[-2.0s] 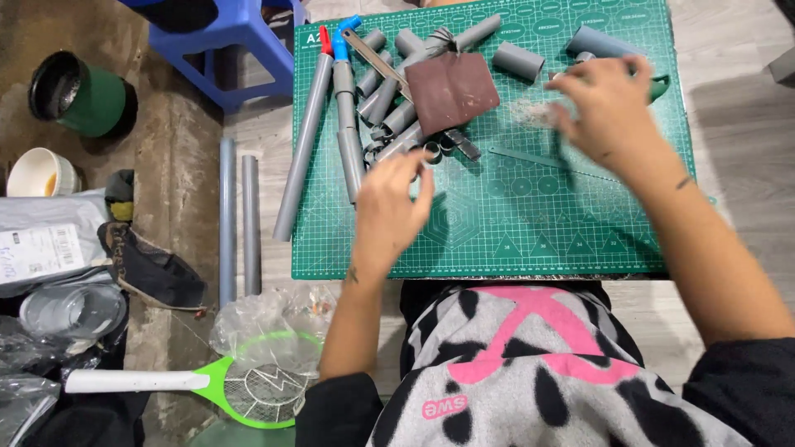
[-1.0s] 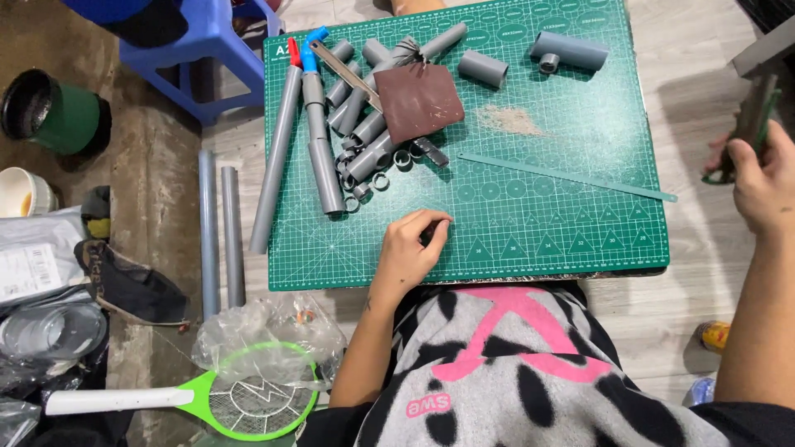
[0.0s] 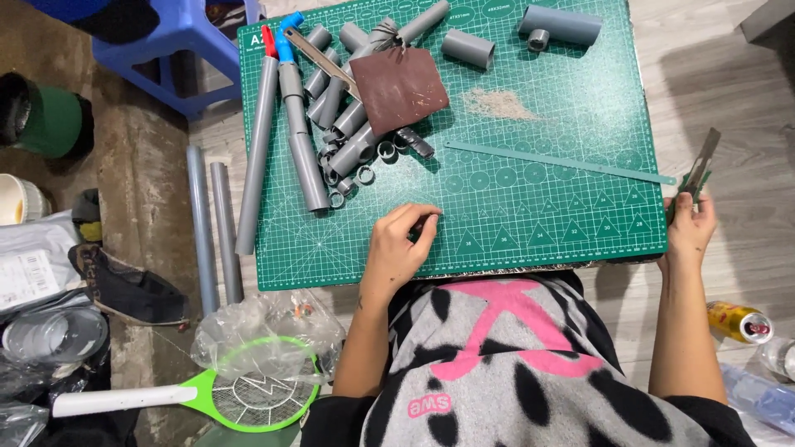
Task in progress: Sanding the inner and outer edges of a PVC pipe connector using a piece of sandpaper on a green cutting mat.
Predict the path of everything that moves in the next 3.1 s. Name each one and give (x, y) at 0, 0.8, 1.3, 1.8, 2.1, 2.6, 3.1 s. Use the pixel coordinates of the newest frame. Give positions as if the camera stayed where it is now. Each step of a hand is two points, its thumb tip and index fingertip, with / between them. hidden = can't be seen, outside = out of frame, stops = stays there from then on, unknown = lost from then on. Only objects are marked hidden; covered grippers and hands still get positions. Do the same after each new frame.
right hand: (683, 192)/(686, 190) (714, 182)/(677, 204) (690, 181)/(693, 172) (694, 161)/(682, 155) (690, 166)/(674, 165) (691, 163)/(673, 168) (709, 153)/(678, 176)

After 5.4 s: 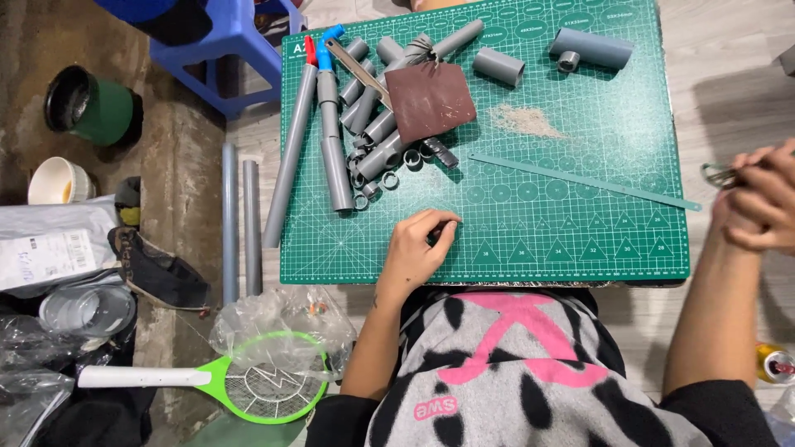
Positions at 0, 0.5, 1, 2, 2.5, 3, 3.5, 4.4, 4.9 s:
green utility knife: (733, 175) (759, 221) (780, 258) outside (793, 218) (770, 179) (787, 165) (774, 135) (771, 137)

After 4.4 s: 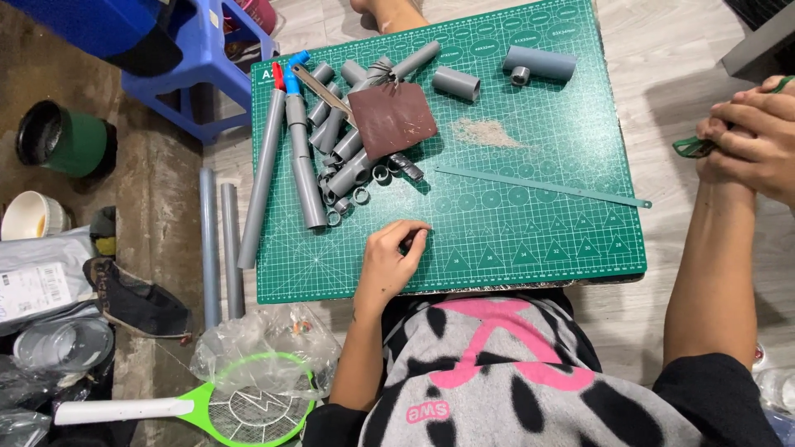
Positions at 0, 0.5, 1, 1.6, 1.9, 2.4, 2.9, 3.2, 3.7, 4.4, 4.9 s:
green utility knife: (727, 128) (723, 130) (720, 132) (724, 144) (719, 146) (715, 137) (702, 126) (701, 122) (691, 124) (664, 120) (659, 118)

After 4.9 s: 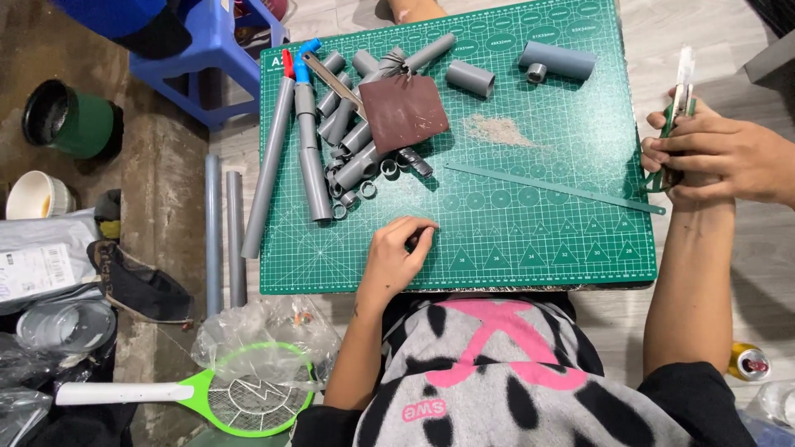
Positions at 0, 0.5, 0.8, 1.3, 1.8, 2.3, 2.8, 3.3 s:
green utility knife: (672, 127) (688, 85) (698, 64) (659, 74) (636, 96) (598, 87) (578, 31) (555, 53)
short wide blue-gray PVC pipe: (556, 61) (556, 61) (556, 61) (556, 61) (556, 61) (546, 69) (541, 60) (534, 71)
right hand: (706, 118)/(685, 99) (724, 63)/(703, 51) (731, 39)/(709, 17) (667, 85)/(644, 58) (638, 113)/(642, 81) (701, 142)/(653, 152) (587, 54)/(586, 22) (592, 52)/(575, 14)

